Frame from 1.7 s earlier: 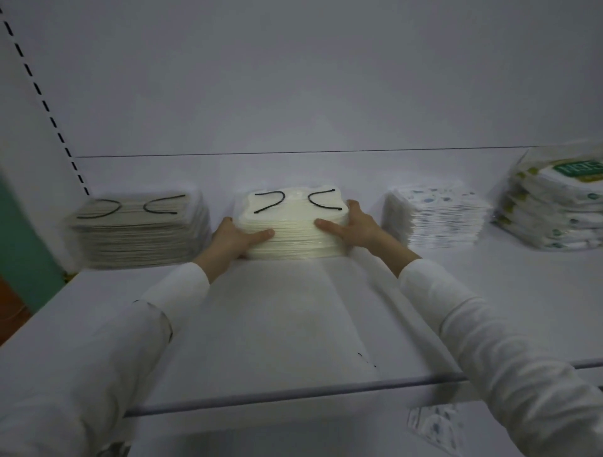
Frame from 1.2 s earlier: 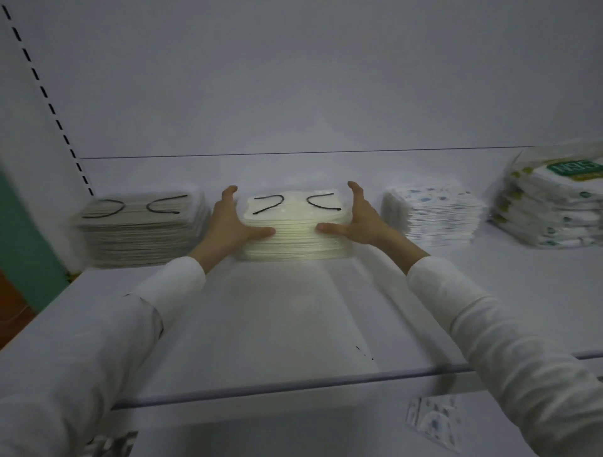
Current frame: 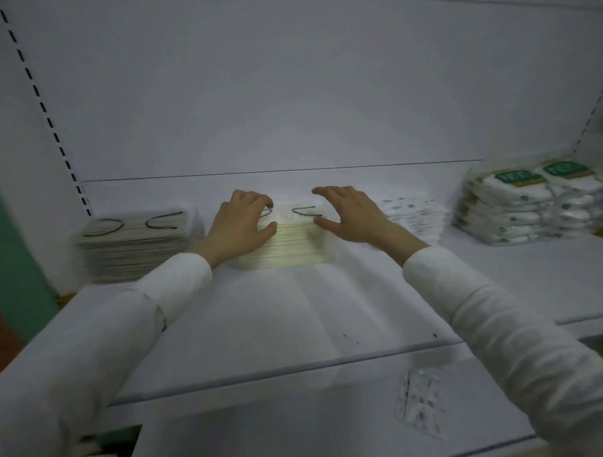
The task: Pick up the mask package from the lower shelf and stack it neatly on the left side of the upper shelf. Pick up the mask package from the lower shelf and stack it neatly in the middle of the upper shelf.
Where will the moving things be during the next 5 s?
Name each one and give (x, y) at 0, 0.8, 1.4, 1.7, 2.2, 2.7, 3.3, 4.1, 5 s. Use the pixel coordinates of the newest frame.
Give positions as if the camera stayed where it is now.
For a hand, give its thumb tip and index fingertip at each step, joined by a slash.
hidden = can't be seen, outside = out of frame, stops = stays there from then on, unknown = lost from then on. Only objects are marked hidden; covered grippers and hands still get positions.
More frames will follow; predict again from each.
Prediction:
blue-patterned mask packet: (421, 402) (421, 402) (421, 402) (421, 402) (421, 402) (422, 402) (459, 403) (463, 421) hidden
blue-patterned mask packet: hidden (519, 362) (519, 362) (519, 362) (519, 362) (519, 362) (519, 362) (501, 364) (437, 415)
left hand: (274, 221)/(270, 203) (511, 284)/(488, 271) (463, 434)/(453, 426) (415, 441)/(411, 437) (414, 434)/(411, 423) (422, 430)/(391, 416) (466, 404)/(458, 393) (465, 421)/(456, 407) (439, 418)/(423, 408)
right hand: (315, 218)/(315, 190) (516, 276)/(505, 238) (551, 418)/(536, 415) (473, 408)/(463, 404) (423, 384)/(421, 366) (437, 395)/(435, 388) (489, 392)/(488, 400) (509, 378)/(505, 374) (448, 351)/(467, 352)

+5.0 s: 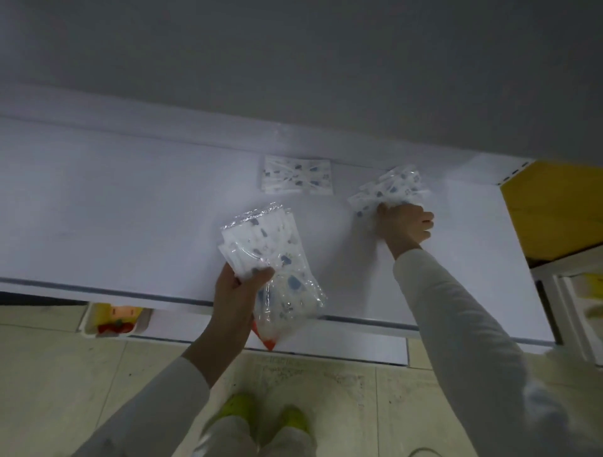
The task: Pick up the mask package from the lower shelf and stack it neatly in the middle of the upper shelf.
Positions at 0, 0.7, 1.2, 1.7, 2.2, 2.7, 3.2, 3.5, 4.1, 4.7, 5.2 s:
blue-patterned mask packet: (388, 193) (338, 222) (244, 257) (176, 260) (207, 259) hidden hidden hidden hidden hidden hidden
blue-patterned mask packet: (297, 175) (297, 175) (297, 175) (290, 172) (266, 183) (241, 236) (227, 395) hidden hidden hidden outside
left hand: (275, 270)/(267, 252) (259, 268)/(255, 251) (254, 261)/(243, 245) (166, 258)/(160, 246) (197, 251)/(191, 242) (214, 235)/(209, 223) unknown
right hand: (383, 203)/(414, 213) (342, 229)/(340, 216) (240, 272)/(261, 250) (305, 176)/(324, 174) (290, 195)/(287, 184) (266, 263)/(300, 235) outside/(317, 345) unknown

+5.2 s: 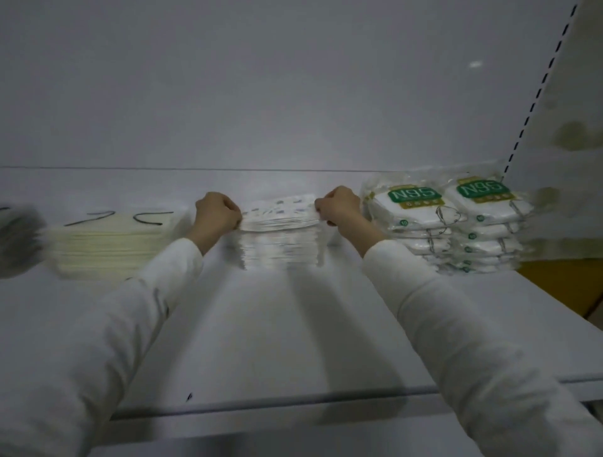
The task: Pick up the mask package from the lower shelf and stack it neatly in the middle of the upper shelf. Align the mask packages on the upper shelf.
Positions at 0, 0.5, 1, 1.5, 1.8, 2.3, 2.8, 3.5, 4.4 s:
gray mask stack with black loops: (17, 240) (17, 240) (17, 240) (17, 240) (17, 240) (17, 240) (17, 240) (17, 240) outside
left hand: (236, 218)/(241, 218) (239, 203)/(239, 215) (232, 216)/(226, 216) (195, 312)/(191, 306) (95, 417)/(96, 406) outside outside outside outside
right hand: (318, 203)/(321, 204) (309, 204)/(321, 207) (319, 198)/(321, 186) (273, 286)/(272, 262) (213, 364)/(214, 327) outside outside outside/(12, 215) outside

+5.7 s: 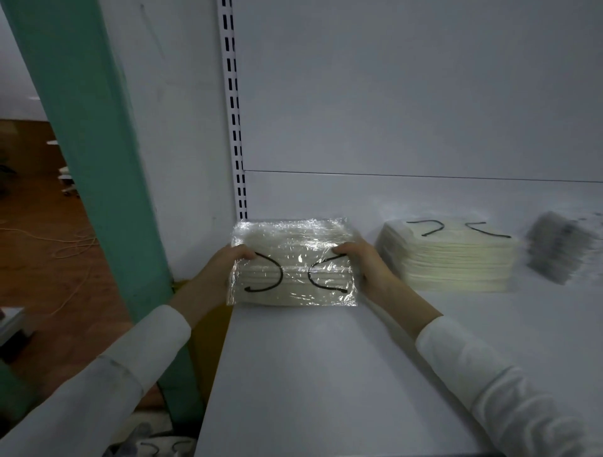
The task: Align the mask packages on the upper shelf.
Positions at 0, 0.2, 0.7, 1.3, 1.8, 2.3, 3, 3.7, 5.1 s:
left hand: (259, 258)/(255, 255) (258, 261)/(256, 260) (265, 259)/(254, 230) (250, 287)/(243, 241) (252, 285)/(246, 244) (242, 290)/(223, 239) (350, 235)/(348, 223) (501, 236)/(489, 225) (430, 240)/(420, 248)
right hand: (330, 252)/(330, 245) (327, 261)/(326, 246) (326, 260)/(335, 234) (333, 288)/(339, 240) (327, 283)/(353, 235) (335, 290)/(365, 234) (406, 257)/(400, 222) (596, 250)/(580, 218) (492, 237)/(491, 249)

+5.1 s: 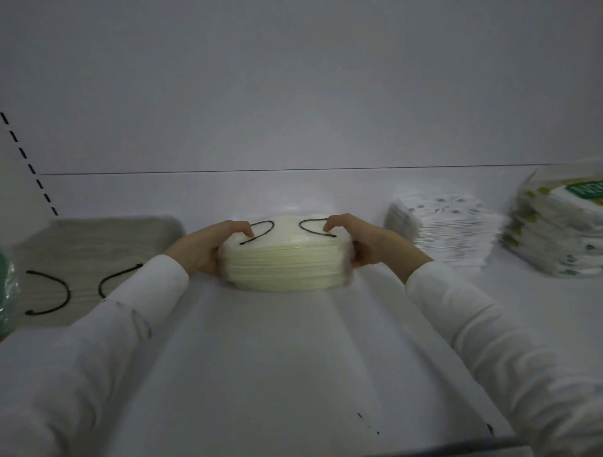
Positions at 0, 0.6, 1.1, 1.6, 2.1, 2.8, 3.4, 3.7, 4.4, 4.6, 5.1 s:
pale yellow mask stack with black loops: (286, 253) (291, 231) (290, 252) (289, 253) (289, 254) stops
left hand: (256, 239)/(254, 247) (256, 221)/(245, 219) (258, 272)/(239, 233) (241, 263)/(242, 251) (253, 252)/(248, 235) (251, 244)/(247, 242) (231, 221)/(253, 235) (229, 228)/(253, 242) (245, 251)/(244, 253) (243, 251)/(243, 254) (227, 239)/(220, 211)
right hand: (323, 232)/(331, 243) (336, 221)/(339, 222) (334, 260)/(346, 217) (332, 259)/(322, 246) (317, 235)/(335, 222) (312, 244)/(320, 232) (325, 226)/(319, 230) (325, 231)/(316, 236) (331, 245)/(326, 244) (330, 246)/(328, 248) (336, 241)/(357, 203)

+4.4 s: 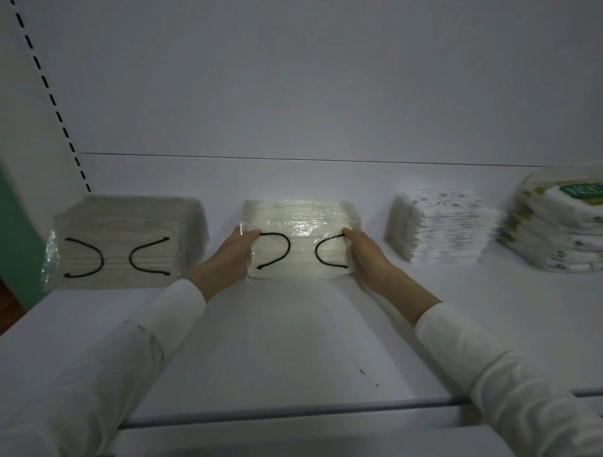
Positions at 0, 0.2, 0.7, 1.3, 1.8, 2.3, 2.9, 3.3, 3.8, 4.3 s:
tall stack of patterned masks: (443, 225) (443, 225) (443, 225) (443, 225) (443, 225) (443, 225) (437, 228) (440, 229) (449, 221) (438, 241)
left hand: (261, 232)/(260, 233) (259, 232)/(258, 235) (248, 217)/(242, 192) (377, 226)/(369, 220) (522, 245)/(486, 235) (476, 220)/(460, 212) (424, 199)/(403, 215) (427, 214)/(411, 219) (438, 216)/(440, 212) (426, 254)/(407, 217)
right hand: (339, 230)/(334, 231) (339, 231)/(336, 234) (346, 224)/(366, 191) (445, 237)/(443, 208) (578, 248)/(566, 222) (584, 221)/(573, 206) (482, 197)/(480, 216) (475, 208)/(462, 227) (488, 213)/(462, 216) (484, 254)/(458, 218)

